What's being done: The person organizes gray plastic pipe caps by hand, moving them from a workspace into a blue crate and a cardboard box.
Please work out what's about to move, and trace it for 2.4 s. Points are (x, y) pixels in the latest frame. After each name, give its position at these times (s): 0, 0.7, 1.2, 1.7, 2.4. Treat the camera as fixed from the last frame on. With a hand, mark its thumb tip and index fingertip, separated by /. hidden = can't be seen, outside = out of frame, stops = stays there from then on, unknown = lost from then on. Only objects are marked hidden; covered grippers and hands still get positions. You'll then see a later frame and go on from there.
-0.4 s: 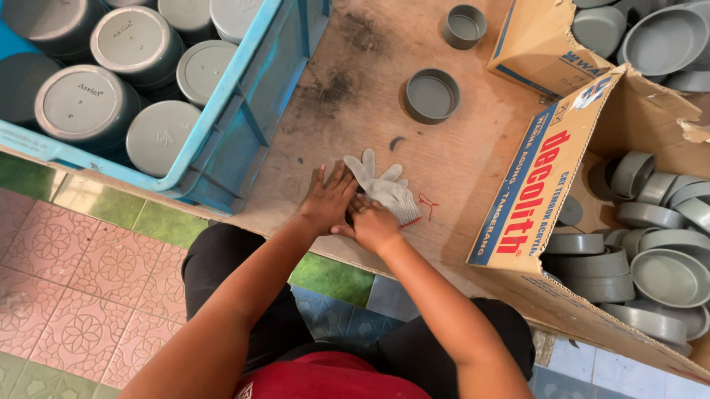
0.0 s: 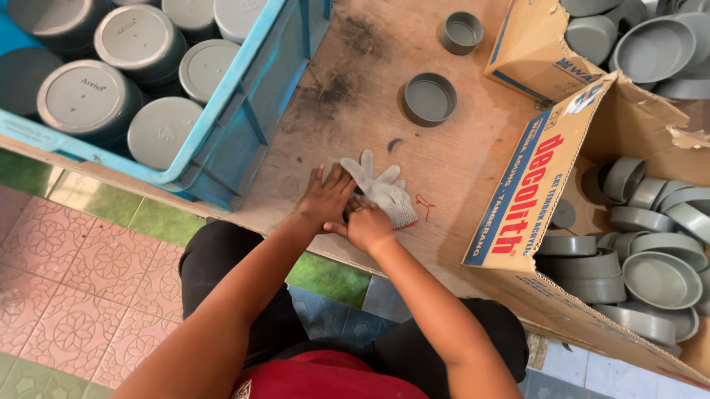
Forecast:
left hand: (347, 211)/(357, 176) (344, 218)/(358, 177) (347, 222)/(356, 177) (346, 227)/(354, 179) (353, 232)/(358, 176)
right hand: (325, 224)/(344, 207) (329, 219)/(347, 203) (331, 229)/(346, 220) (330, 225)/(345, 209) (336, 232)/(358, 229)

